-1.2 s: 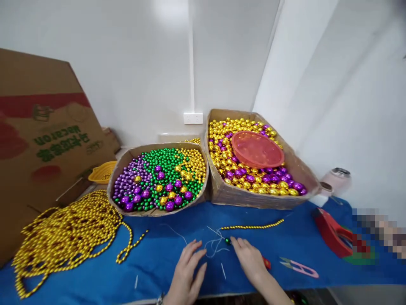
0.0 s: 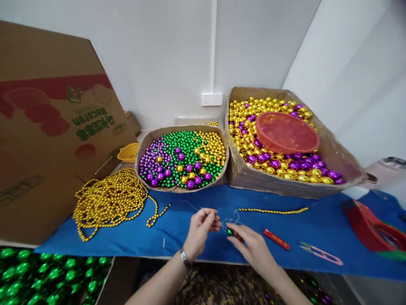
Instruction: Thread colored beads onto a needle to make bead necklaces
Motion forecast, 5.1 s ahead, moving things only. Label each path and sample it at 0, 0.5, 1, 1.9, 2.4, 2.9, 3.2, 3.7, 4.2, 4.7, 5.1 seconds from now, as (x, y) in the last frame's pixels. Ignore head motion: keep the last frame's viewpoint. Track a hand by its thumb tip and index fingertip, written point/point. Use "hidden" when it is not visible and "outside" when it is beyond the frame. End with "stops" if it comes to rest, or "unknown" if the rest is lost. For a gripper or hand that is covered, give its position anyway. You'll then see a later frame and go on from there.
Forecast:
long threaded needle: (219, 222) (219, 224) (217, 217) (209, 204) (210, 206) (210, 213) (211, 214) (206, 205) (202, 207) stops
large gold bead: hidden hidden hidden (185, 190) (185, 192) (192, 201) (195, 204) (212, 210) (209, 212) stops
small purple bead: hidden hidden hidden hidden hidden hidden hidden hidden hidden (181, 184) (184, 193)
small green bead: (230, 232) (231, 234) hidden hidden hidden hidden (247, 222) stops
left hand: (215, 212)/(217, 212) (216, 217)/(218, 217) (208, 209)/(212, 209) (187, 191)/(188, 181) (186, 193)/(186, 187) (197, 204)/(197, 193) (200, 207)/(198, 198) (173, 181)/(176, 182) (172, 181)/(174, 184) (178, 182)/(182, 178) (183, 192)/(185, 188)
right hand: (232, 236)/(226, 226) (232, 238)/(227, 230) (234, 227)/(227, 217) (226, 216)/(220, 210) (228, 218)/(221, 213) (222, 219)/(217, 217) (221, 220)/(215, 216) (222, 217)/(218, 212) (219, 218)/(214, 214) stops

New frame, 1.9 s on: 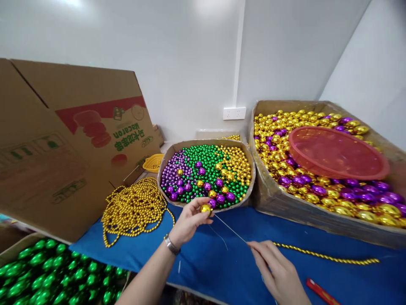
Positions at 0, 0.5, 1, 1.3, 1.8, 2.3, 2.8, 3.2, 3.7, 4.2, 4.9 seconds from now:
long threaded needle: (232, 230) (232, 231) (232, 240) (234, 242) (227, 230) (223, 231) (223, 226) (222, 229) (221, 232) (221, 240) (221, 241)
large gold bead: (206, 210) (206, 213) (214, 224) (217, 228) (237, 239) (233, 240) (231, 237) (230, 240) (230, 243) (231, 249) (232, 252)
small purple bead: hidden hidden hidden hidden hidden hidden (202, 202) (205, 213) (205, 215) (204, 227) (205, 227)
left hand: (209, 212)/(210, 200) (207, 215)/(208, 206) (220, 230)/(219, 216) (223, 234)/(220, 221) (193, 196)/(196, 198) (191, 195)/(193, 199) (199, 199)/(203, 195) (204, 213)/(206, 207) (204, 214)/(205, 210) (207, 227)/(207, 223) (205, 227)/(204, 223)
right hand: (256, 253)/(247, 241) (257, 255)/(248, 245) (250, 255)/(242, 250) (248, 256)/(241, 248) (250, 251)/(244, 244) (246, 252)/(239, 245) (244, 252)/(239, 245) (243, 254)/(237, 246) (244, 258)/(237, 249) (247, 263)/(240, 253) (249, 268)/(241, 258)

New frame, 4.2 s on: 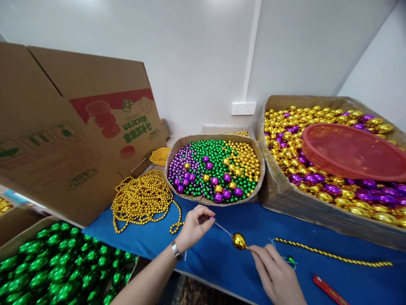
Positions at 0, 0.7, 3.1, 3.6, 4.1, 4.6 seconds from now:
long threaded needle: (227, 232) (227, 233) (216, 247) (226, 244) hidden hidden
large gold bead: (239, 241) (240, 244) (257, 263) hidden hidden hidden
extra-large green bead: hidden hidden (187, 224) (202, 228) (217, 239) (216, 237)
left hand: (215, 219)/(215, 216) (213, 218)/(212, 215) (183, 220)/(190, 212) (208, 238)/(204, 214) (220, 251)/(216, 216) (223, 247)/(217, 221)
right hand: (255, 255)/(248, 246) (257, 260)/(248, 250) (241, 272)/(230, 257) (252, 266)/(241, 255) unknown

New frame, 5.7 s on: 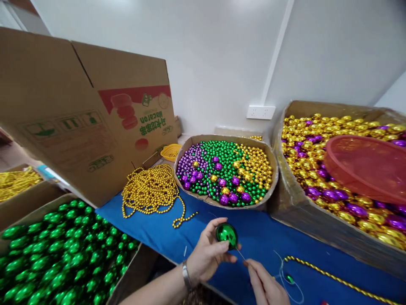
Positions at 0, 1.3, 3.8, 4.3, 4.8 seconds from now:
long threaded needle: (241, 255) (241, 257) hidden hidden (257, 219)
extra-large green bead: (226, 236) (226, 237) hidden hidden (264, 236)
left hand: (231, 245)/(226, 221) (231, 243)/(227, 221) (232, 203)/(235, 205) (264, 174)/(269, 174) (248, 193)/(252, 193)

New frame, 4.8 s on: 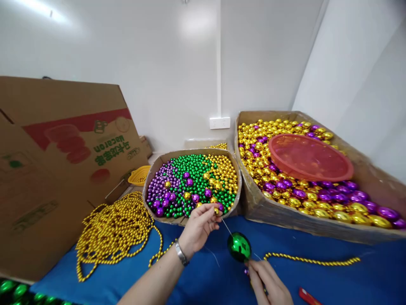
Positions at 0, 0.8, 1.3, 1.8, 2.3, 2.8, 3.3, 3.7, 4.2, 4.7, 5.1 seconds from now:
long threaded needle: (229, 231) (221, 256) (229, 227) (223, 207) (211, 157) (218, 254) (221, 260) (222, 267) (221, 267) (216, 253) (216, 252)
extra-large green bead: (239, 247) (226, 261) (237, 269) (243, 244) (222, 272) stops
small gold bead: (217, 211) (217, 251) hidden hidden hidden (218, 275) stops
large purple bead: hidden hidden hidden hidden (205, 218) (194, 234) (201, 243) (205, 251) (209, 259) (228, 267) (227, 266)
left hand: (215, 208)/(219, 206) (215, 240)/(217, 242) (217, 210)/(224, 209) (222, 208)/(226, 204) (206, 218)/(207, 208) (190, 229)/(196, 222) (199, 240)/(203, 230) (205, 250)/(209, 237) (211, 262)/(214, 245) (187, 215)/(190, 213) (189, 215)/(192, 213)
right hand: (249, 272)/(242, 263) (239, 276)/(234, 266) (236, 244)/(229, 240) (241, 206)/(231, 204) (234, 199)/(223, 192) (248, 286)/(238, 276) (246, 290)/(235, 278) (242, 289)/(232, 280) (239, 288)/(230, 279) (242, 285)/(234, 274) (240, 284)/(231, 273)

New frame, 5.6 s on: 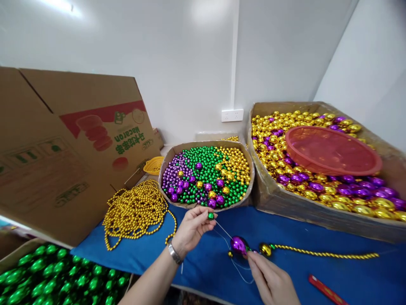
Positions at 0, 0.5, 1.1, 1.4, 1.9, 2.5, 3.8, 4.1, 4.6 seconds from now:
long threaded needle: (228, 235) (229, 230) (233, 227) (231, 226) (227, 228) (228, 232) hidden hidden hidden
small green bead: (211, 216) (232, 233) (236, 231) (234, 230) (232, 232) (233, 236) hidden hidden hidden
large gold bead: (212, 195) (212, 195) (211, 190) (212, 206) (217, 219) (219, 224) hidden hidden hidden
left hand: (209, 212)/(212, 210) (210, 193)/(213, 189) (213, 194)/(216, 185) (212, 207)/(216, 197) (220, 229)/(222, 211) (225, 233)/(220, 217) (198, 173)/(200, 171) (178, 176)/(175, 173) (179, 178)/(177, 175)

